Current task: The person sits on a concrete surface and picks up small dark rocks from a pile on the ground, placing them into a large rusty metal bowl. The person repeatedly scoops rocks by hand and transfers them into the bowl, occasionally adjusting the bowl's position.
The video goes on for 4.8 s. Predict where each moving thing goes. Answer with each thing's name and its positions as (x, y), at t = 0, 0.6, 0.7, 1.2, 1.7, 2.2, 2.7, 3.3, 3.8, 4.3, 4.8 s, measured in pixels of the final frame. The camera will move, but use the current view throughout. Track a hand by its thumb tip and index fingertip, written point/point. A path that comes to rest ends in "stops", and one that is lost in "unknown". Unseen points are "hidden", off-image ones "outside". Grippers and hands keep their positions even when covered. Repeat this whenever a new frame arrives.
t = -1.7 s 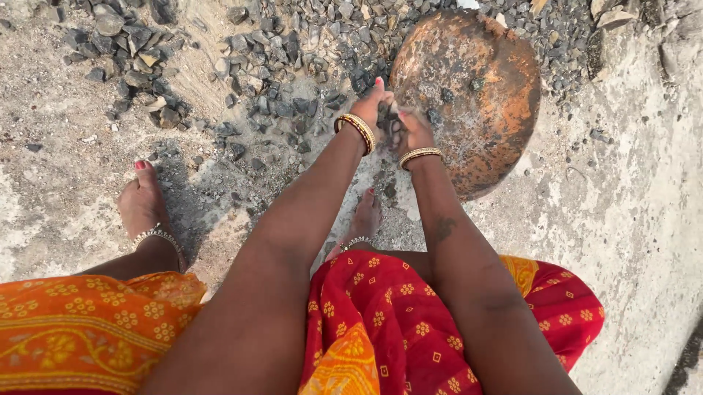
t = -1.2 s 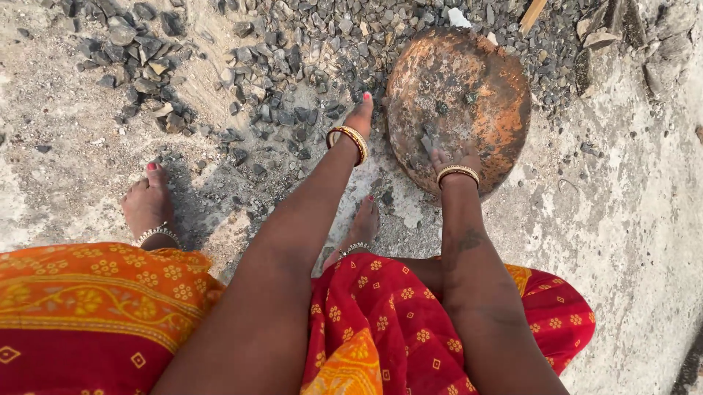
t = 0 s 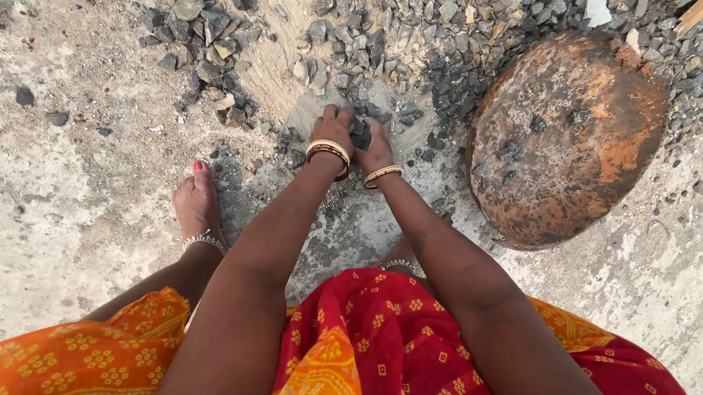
handful of small dark rocks: (359, 131) (393, 147) (419, 145) (580, 197) (537, 183) (537, 183) (537, 183) (537, 183) hidden hidden hidden
handful of small dark rocks: hidden hidden hidden hidden hidden (307, 136) (370, 161) (481, 158) (531, 176) (510, 170) hidden
left hand: (345, 132)/(353, 108) (389, 121)/(390, 121) (410, 118)/(411, 121) (585, 154)/(572, 148) (431, 99)/(425, 89) (314, 146)/(295, 122) (368, 147)/(366, 142) (488, 131)/(488, 134) (541, 129)/(529, 125) (331, 105)/(307, 78) (326, 77)/(303, 43)
right hand: (349, 150)/(368, 117) (415, 130)/(394, 138) (442, 129)/(418, 138) (575, 180)/(553, 171) (547, 159)/(529, 150) (388, 171)/(399, 156) (366, 164)/(372, 147) (507, 148)/(489, 149) (567, 191)/(555, 181) (432, 147)/(437, 138) (418, 139)/(444, 125)

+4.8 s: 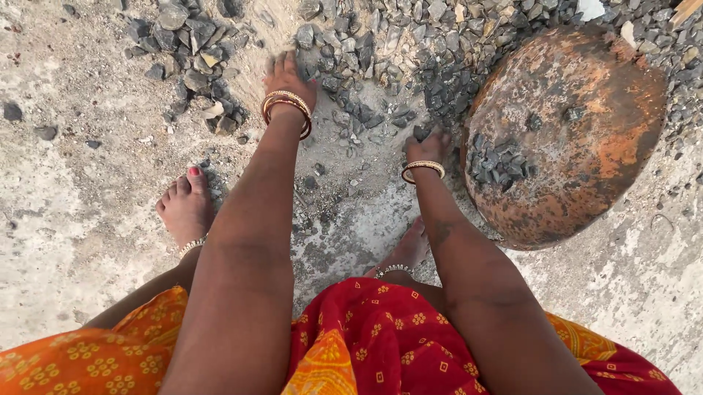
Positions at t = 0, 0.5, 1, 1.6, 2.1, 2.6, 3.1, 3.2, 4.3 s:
handful of small dark rocks: (343, 99) (363, 120) (404, 138) (537, 165) (508, 161) (508, 161) hidden hidden hidden
handful of small dark rocks: hidden hidden hidden hidden hidden hidden (455, 97) (446, 96) (424, 138)
handful of small dark rocks: hidden hidden hidden hidden hidden hidden (374, 51) (373, 56) (363, 136)
left hand: (313, 80)/(287, 47) (366, 116)/(358, 106) (397, 110)/(406, 112) (587, 138)/(576, 143) (398, 71)/(404, 72) (343, 80)/(328, 57) (370, 57)/(352, 12) (381, 74)/(369, 28) (380, 119)/(378, 117)
right hand: (410, 137)/(436, 122) (362, 131)/(369, 114) (439, 131)/(420, 125) (563, 177)/(557, 167) (521, 134)/(501, 122) (431, 152)/(455, 137) (439, 109)/(482, 95) (429, 110)/(472, 89) (439, 121)/(426, 121)

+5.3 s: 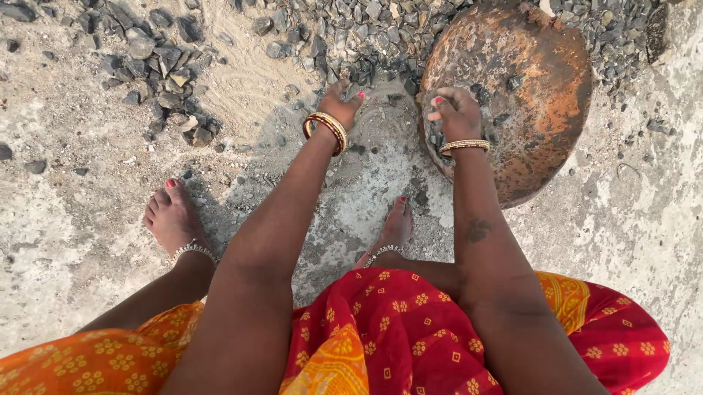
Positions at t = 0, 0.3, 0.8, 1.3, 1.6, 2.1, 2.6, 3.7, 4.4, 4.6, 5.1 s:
handful of small dark rocks: hidden (315, 119) (319, 130) (280, 139) (307, 131) (285, 136) (296, 141) (301, 145) (305, 153) (305, 153) (278, 149)
handful of small dark rocks: hidden hidden (334, 142) (351, 144) (329, 146) (360, 146) (338, 156) (356, 152) (341, 156) (353, 147) (334, 175)
left hand: (363, 96)/(348, 81) (296, 128)/(280, 106) (320, 144)/(323, 119) (287, 126)/(289, 121) (315, 142)/(314, 121) (292, 132)/(293, 126) (304, 127)/(305, 126) (303, 158)/(311, 147) (314, 165)/(315, 156) (310, 166)/(313, 157) (288, 150)/(288, 147)
right hand: (437, 101)/(436, 94) (351, 155)/(360, 136) (330, 155)/(338, 127) (346, 136)/(344, 129) (321, 159)/(329, 140) (357, 134)/(354, 132) (333, 161)/(332, 154) (353, 143)/(351, 138) (337, 161)/(339, 148) (346, 154)/(345, 148) (327, 188)/(330, 169)

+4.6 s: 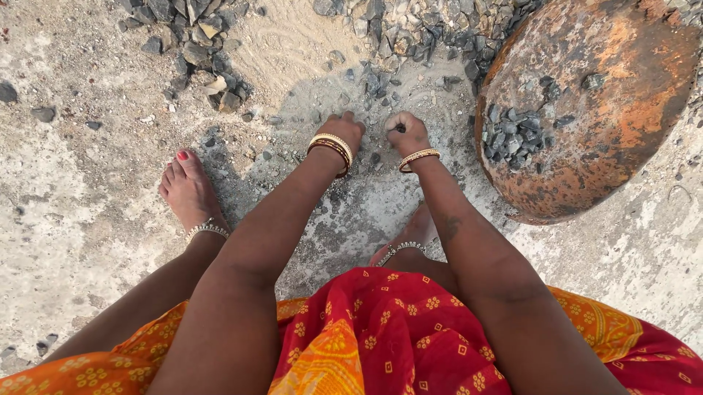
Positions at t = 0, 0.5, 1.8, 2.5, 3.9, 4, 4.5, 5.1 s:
handful of small dark rocks: (347, 126) (320, 117) (331, 102) (312, 104) (456, 82) hidden hidden hidden
handful of small dark rocks: (399, 128) (374, 155) (378, 124) (362, 141) (503, 100) hidden hidden hidden
left hand: (351, 142)/(355, 132) (331, 121)/(331, 117) (338, 118)/(346, 99) (323, 100)/(320, 92) (462, 94)/(455, 75) (399, 99)/(390, 75) (346, 132)/(352, 124) (376, 88)/(369, 55)
right hand: (389, 134)/(390, 128) (364, 168)/(370, 149) (371, 133)/(377, 110) (356, 152)/(358, 132) (488, 98)/(494, 89) (437, 107)/(445, 93) (368, 156)/(372, 145) (374, 128)/(400, 94)

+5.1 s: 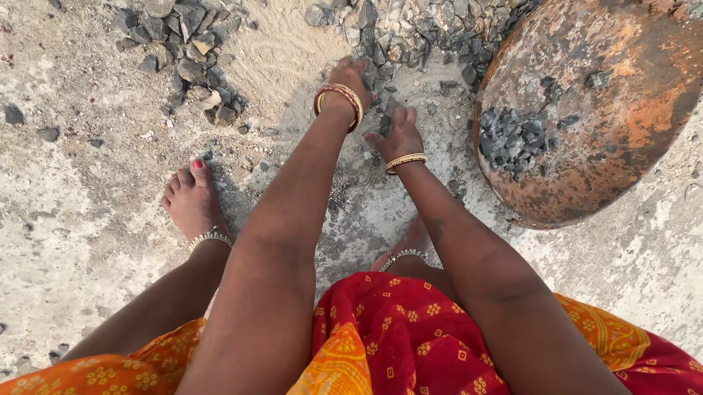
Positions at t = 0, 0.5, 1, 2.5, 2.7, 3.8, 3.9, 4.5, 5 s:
handful of small dark rocks: (379, 108) (366, 125) (395, 124) hidden hidden hidden hidden hidden hidden
handful of small dark rocks: hidden hidden hidden hidden (358, 52) (331, 96) (330, 104) (340, 119) (375, 134)
handful of small dark rocks: hidden hidden hidden hidden (383, 66) (402, 105) (385, 117) (412, 125) (406, 128)
left hand: (371, 98)/(364, 67) (357, 131)/(364, 117) (393, 124)/(394, 112) (336, 41)/outside (347, 67)/(355, 35) (332, 95)/(335, 82) (334, 93)/(332, 93) (344, 135)/(350, 124) (387, 124)/(384, 121)
right hand: (372, 137)/(396, 103) (366, 135)/(371, 109) (399, 123)/(401, 110) (398, 49)/(431, 20) (378, 87)/(397, 57) (388, 104)/(396, 103) (371, 125)/(383, 106) (397, 127)/(401, 120) (395, 141)/(401, 123)

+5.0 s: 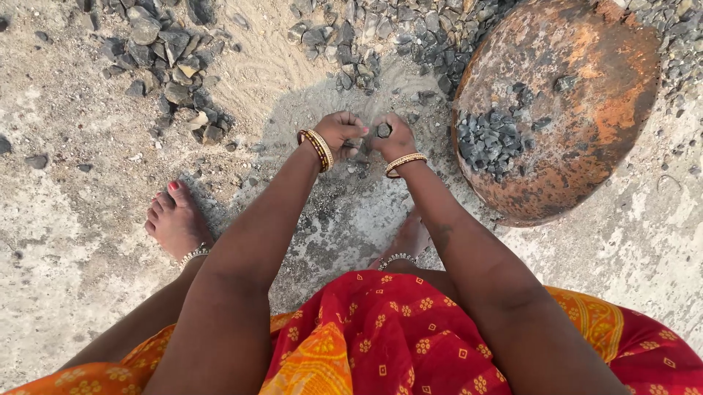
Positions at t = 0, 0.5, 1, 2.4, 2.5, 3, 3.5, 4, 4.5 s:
handful of small dark rocks: (354, 137) (527, 122) hidden hidden hidden hidden hidden hidden hidden
handful of small dark rocks: (383, 131) (556, 123) hidden hidden hidden hidden hidden hidden hidden
handful of small dark rocks: hidden hidden (360, 139) (359, 147) (356, 147) (361, 156) (395, 127) (507, 111) hidden
left hand: (365, 127)/(361, 124) (540, 123)/(528, 111) (342, 135)/(338, 111) (345, 139)/(341, 130) (354, 144)/(349, 128) (354, 155)/(358, 147) (390, 132)/(391, 122) (503, 114)/(496, 100) (308, 189)/(315, 161)
right hand: (374, 143)/(378, 126) (533, 120)/(533, 110) (366, 160)/(372, 139) (361, 170)/(369, 150) (354, 171)/(364, 146) (351, 174)/(365, 145) (392, 140)/(394, 128) (505, 113)/(507, 104) (355, 183)/(363, 149)

